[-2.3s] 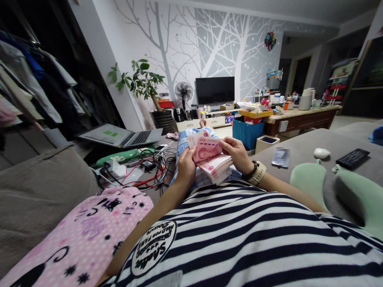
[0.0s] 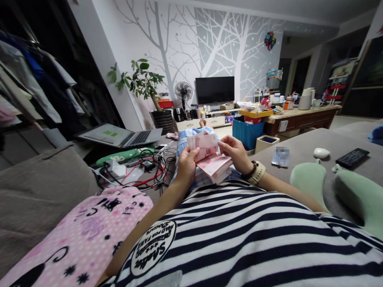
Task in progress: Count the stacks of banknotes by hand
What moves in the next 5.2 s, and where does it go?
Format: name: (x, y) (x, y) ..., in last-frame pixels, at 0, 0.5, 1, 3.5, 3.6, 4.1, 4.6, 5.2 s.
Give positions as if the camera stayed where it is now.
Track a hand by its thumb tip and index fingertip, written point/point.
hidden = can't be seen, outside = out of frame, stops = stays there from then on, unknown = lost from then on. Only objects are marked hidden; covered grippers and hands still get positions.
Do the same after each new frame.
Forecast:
stack of banknotes: (210, 157) (211, 157) (211, 157) (209, 160) (207, 159) (213, 146) (203, 145) (202, 148)
right hand: (212, 141)/(220, 147) (210, 142)/(222, 150) (210, 144)/(219, 149) (211, 157)/(210, 150) (210, 161)/(207, 152) (207, 142)/(208, 131) (199, 168)/(204, 132) (207, 147)/(213, 141)

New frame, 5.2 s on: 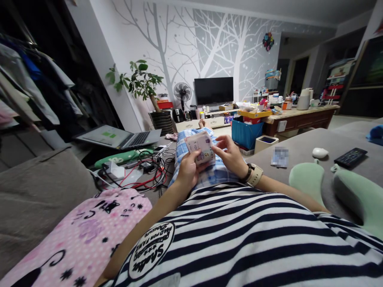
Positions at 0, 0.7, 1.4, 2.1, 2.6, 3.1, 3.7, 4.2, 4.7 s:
stack of banknotes: (200, 149) (201, 149) (201, 149) (203, 157) stops
right hand: (206, 148)/(211, 142) (204, 149)/(217, 153) (210, 146)/(216, 155) (206, 145)/(219, 154) (205, 150)/(214, 154) (207, 149)/(215, 155) (208, 144)/(218, 152) (207, 147)/(218, 154) (207, 149)/(215, 153)

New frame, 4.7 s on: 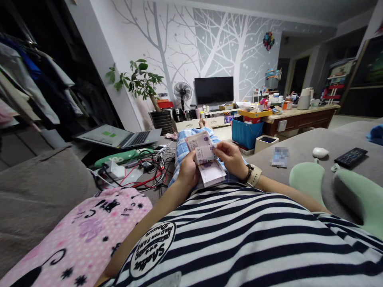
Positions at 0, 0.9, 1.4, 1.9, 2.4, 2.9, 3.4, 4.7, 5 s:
right hand: (208, 149)/(215, 153) (205, 151)/(216, 156) (211, 146)/(217, 157) (205, 145)/(219, 153) (208, 145)/(219, 156) (209, 147)/(219, 156) (216, 142)/(219, 159) (205, 150)/(216, 156) (206, 149)/(216, 155)

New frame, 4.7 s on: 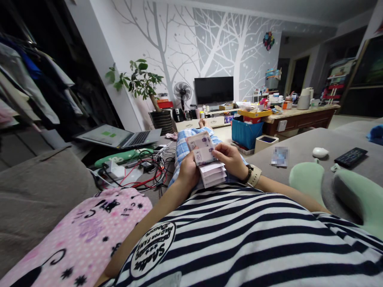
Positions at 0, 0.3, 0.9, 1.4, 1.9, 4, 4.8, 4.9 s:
left hand: (206, 150)/(204, 149) (205, 150)/(203, 146) (205, 151)/(202, 145) (200, 142)/(204, 142) (204, 148)/(204, 145) (204, 151)/(203, 142) (199, 147)/(201, 143) (199, 147)/(200, 143)

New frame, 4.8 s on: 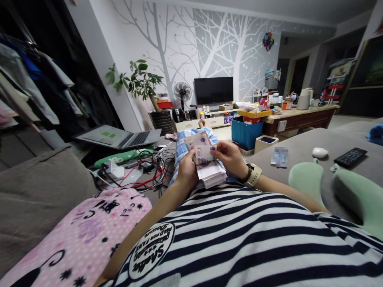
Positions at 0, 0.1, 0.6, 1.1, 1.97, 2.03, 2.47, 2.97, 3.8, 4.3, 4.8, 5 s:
right hand: (202, 151)/(216, 154) (203, 149)/(215, 154) (207, 146)/(216, 155) (210, 144)/(217, 158) (208, 145)/(220, 155) (208, 145)/(219, 156) (207, 147)/(218, 156) (206, 147)/(217, 156) (210, 142)/(218, 155) (207, 143)/(220, 155) (206, 146)/(219, 155) (207, 147)/(215, 154)

